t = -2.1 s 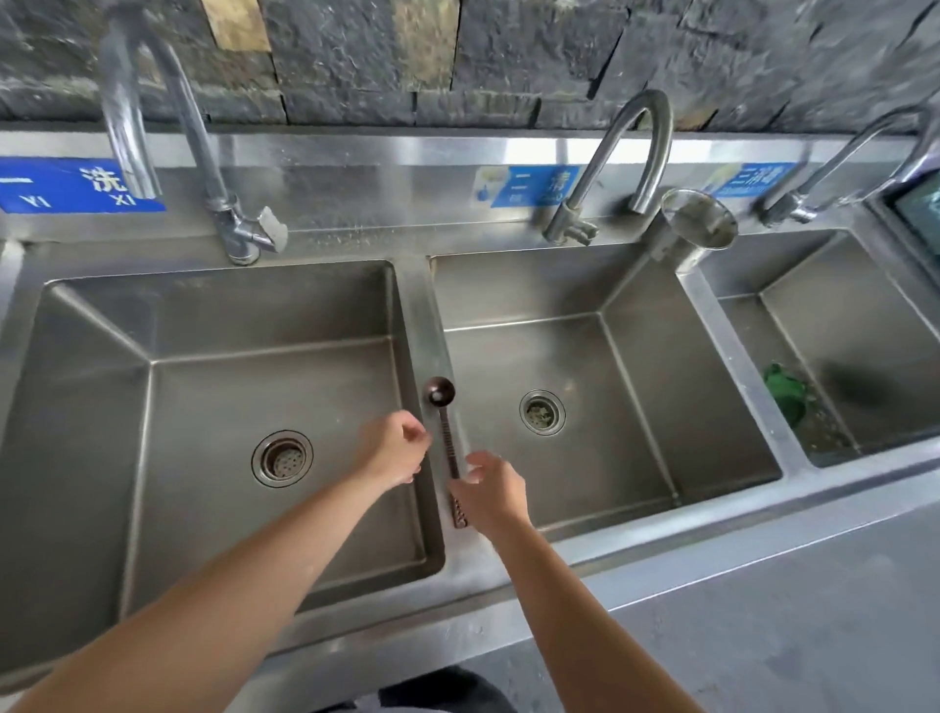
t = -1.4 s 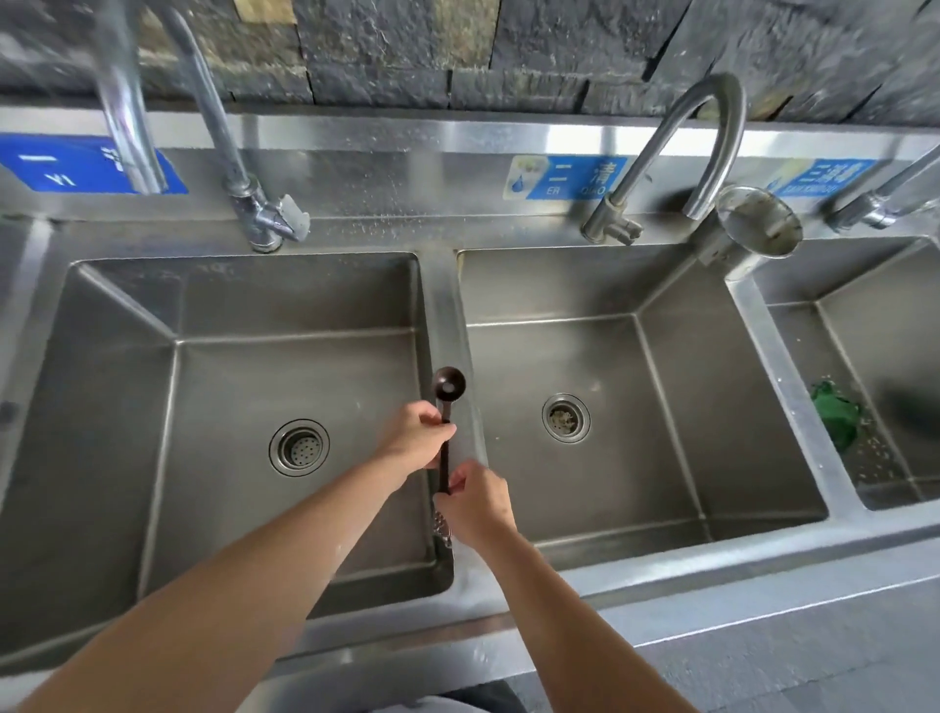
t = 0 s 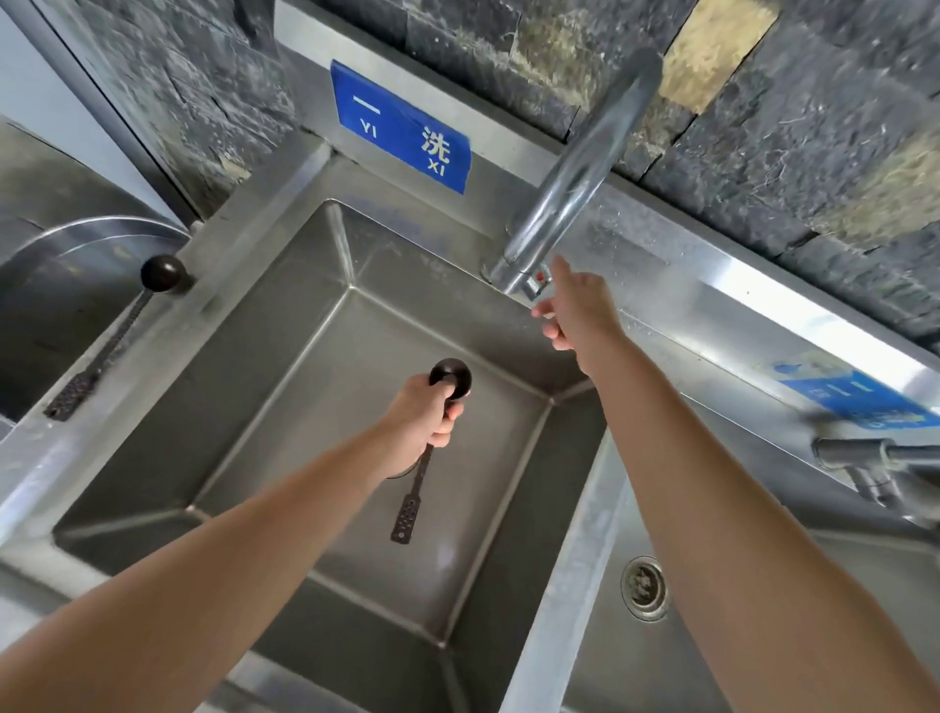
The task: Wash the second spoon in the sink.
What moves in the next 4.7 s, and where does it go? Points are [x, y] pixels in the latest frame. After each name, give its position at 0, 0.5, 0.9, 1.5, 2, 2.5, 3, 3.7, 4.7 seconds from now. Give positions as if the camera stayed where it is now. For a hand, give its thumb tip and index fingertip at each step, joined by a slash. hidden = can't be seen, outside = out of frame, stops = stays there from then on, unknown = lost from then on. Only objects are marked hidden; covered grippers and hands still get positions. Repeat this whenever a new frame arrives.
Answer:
dark brown long-handled spoon: [427, 451] [428, 455] [417, 464] [408, 470] [401, 468] [429, 478] [468, 426] [501, 416] [505, 428]
left hand: [446, 389]/[459, 395] [445, 396]/[455, 395] [432, 405]/[444, 405] [426, 411]/[436, 410] [420, 405]/[434, 407] [462, 405]/[472, 408] [434, 378]/[446, 380] [443, 362]/[457, 380] [452, 363]/[486, 363]
right hand: [552, 262]/[544, 297] [551, 281]/[546, 279] [554, 280]/[538, 279] [562, 296]/[544, 289] [555, 294]/[580, 290] [447, 449]/[418, 470] [478, 453]/[480, 515] [517, 423]/[543, 495] [520, 448]/[528, 513]

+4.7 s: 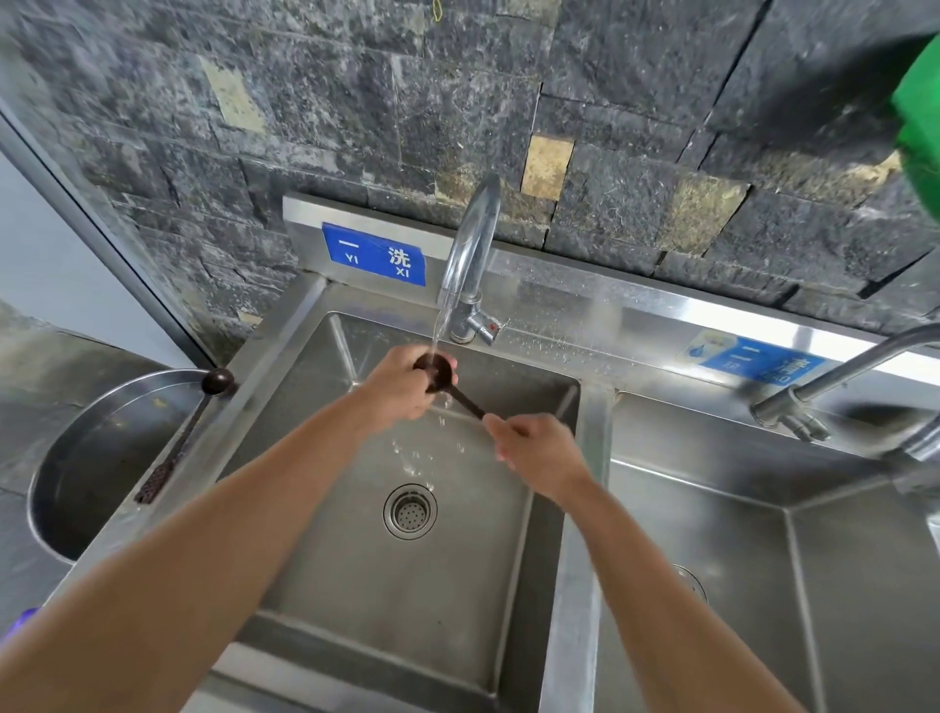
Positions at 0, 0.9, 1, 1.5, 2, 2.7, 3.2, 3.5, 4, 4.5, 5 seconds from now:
dark brown long-handled spoon: [477, 412] [475, 422] [477, 420] [485, 411] [422, 358] [405, 358] [367, 337] [401, 358] [475, 417] [427, 457] [420, 436]
left hand: [433, 378]/[454, 372] [426, 363]/[451, 360] [424, 358]/[448, 360] [419, 362]/[444, 362] [360, 320]/[386, 317] [346, 323]/[367, 320] [297, 293]/[325, 303] [337, 310]/[362, 320] [423, 350]/[439, 362] [419, 346]/[446, 364] [439, 341]/[452, 362]
right hand: [486, 414]/[504, 461] [507, 474]/[496, 464] [513, 475]/[502, 466] [533, 454]/[528, 457] [442, 381]/[433, 379] [403, 355]/[399, 358] [416, 366]/[412, 369] [457, 397]/[451, 398] [531, 475]/[520, 471] [426, 545]/[435, 545] [477, 453]/[474, 447]

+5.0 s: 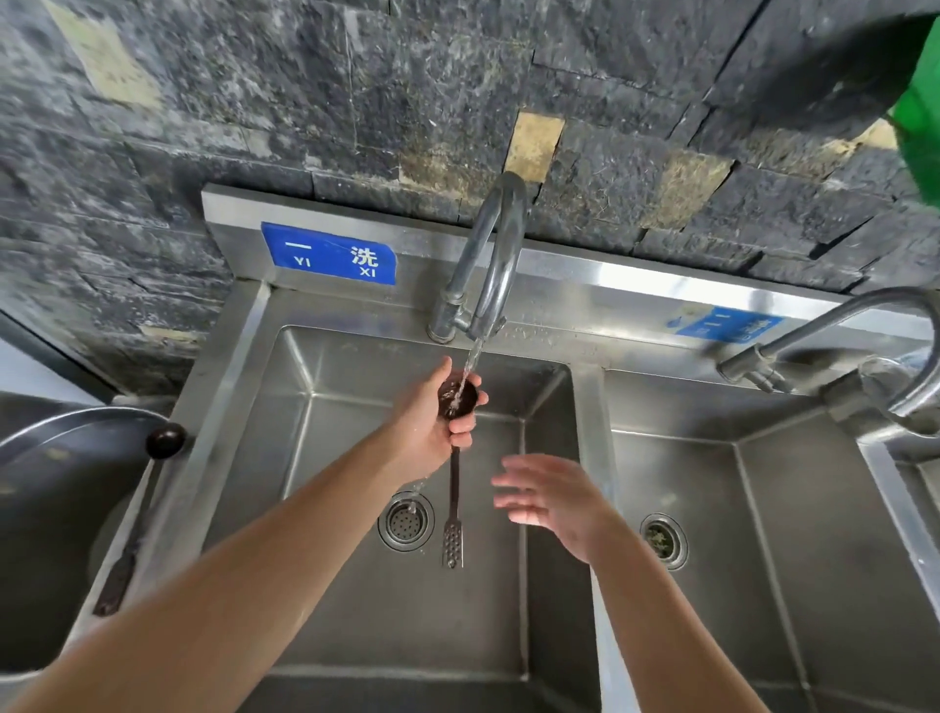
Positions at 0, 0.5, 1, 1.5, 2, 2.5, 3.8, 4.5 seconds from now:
dark brown long-handled spoon: [455, 473] [475, 482] [456, 507] [485, 483] [563, 474] [535, 476] [402, 558] [270, 633]
left hand: [453, 361]/[478, 387] [456, 392]/[477, 395] [423, 395]/[455, 407] [505, 352]/[544, 399] [633, 342]/[688, 410] [561, 375]/[617, 423] [387, 529]/[405, 502] [262, 626]/[270, 594]
right hand: [510, 474]/[502, 467] [481, 328]/[493, 331] [460, 330]/[479, 317] [472, 413]/[439, 447] [521, 438]/[522, 522] [500, 468]/[519, 533] [409, 614]/[398, 591] [271, 670]/[266, 659]

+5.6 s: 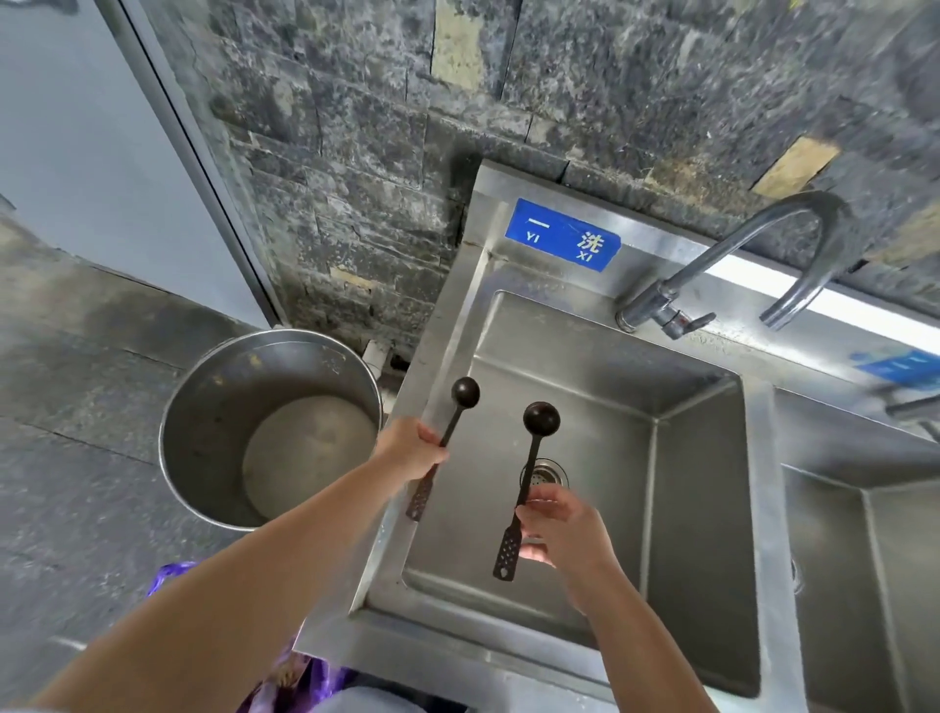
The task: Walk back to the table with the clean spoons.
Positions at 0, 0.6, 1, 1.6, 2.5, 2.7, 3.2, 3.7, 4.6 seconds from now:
dark brown long-handled spoon: [524, 488] outside outside outside hidden hidden hidden hidden hidden
dark brown long-handled spoon: [441, 448] [676, 695] outside outside hidden hidden hidden hidden hidden
left hand: [445, 453]/[441, 448] outside/[684, 688] outside outside unknown
right hand: [519, 519]/[519, 502] outside outside outside unknown

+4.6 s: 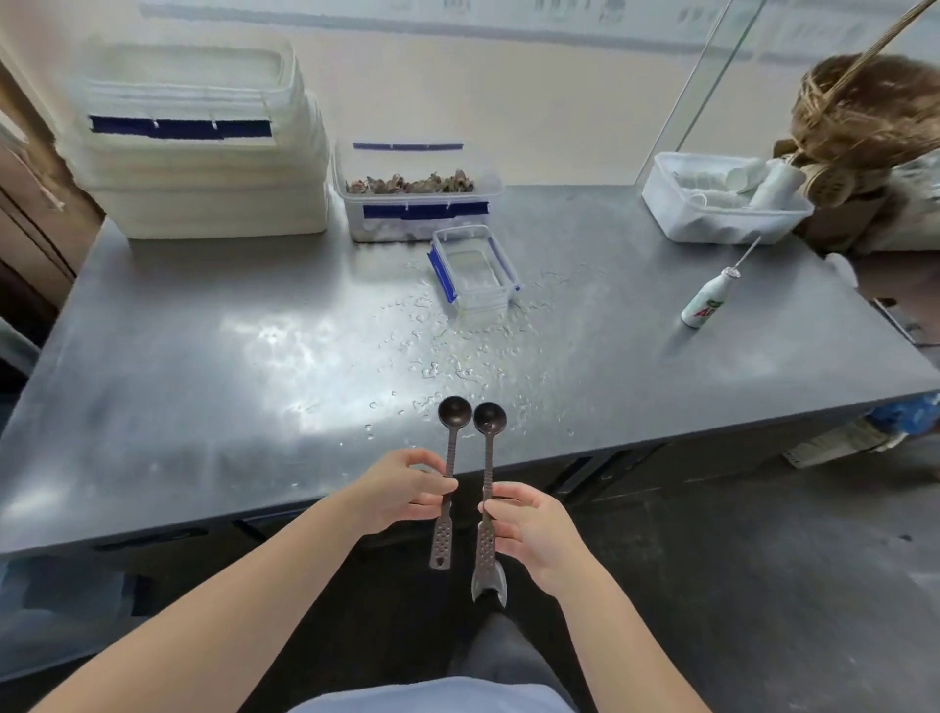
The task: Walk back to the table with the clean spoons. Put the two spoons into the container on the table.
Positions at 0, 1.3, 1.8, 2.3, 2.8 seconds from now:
dark brown long-handled spoon: [488, 492] [516, 273] [493, 260] [488, 263] [496, 261]
dark brown long-handled spoon: [448, 479] [491, 278] [475, 263] stops
left hand: [457, 486]/[449, 477] [498, 283]/[485, 285] [477, 268]/[469, 268] [468, 270]/[465, 273] [463, 265]/[453, 260]
right hand: [484, 504]/[484, 490] [519, 285]/[515, 282] [495, 267]/[496, 262] [494, 268]/[489, 267] [514, 254]/[509, 259]

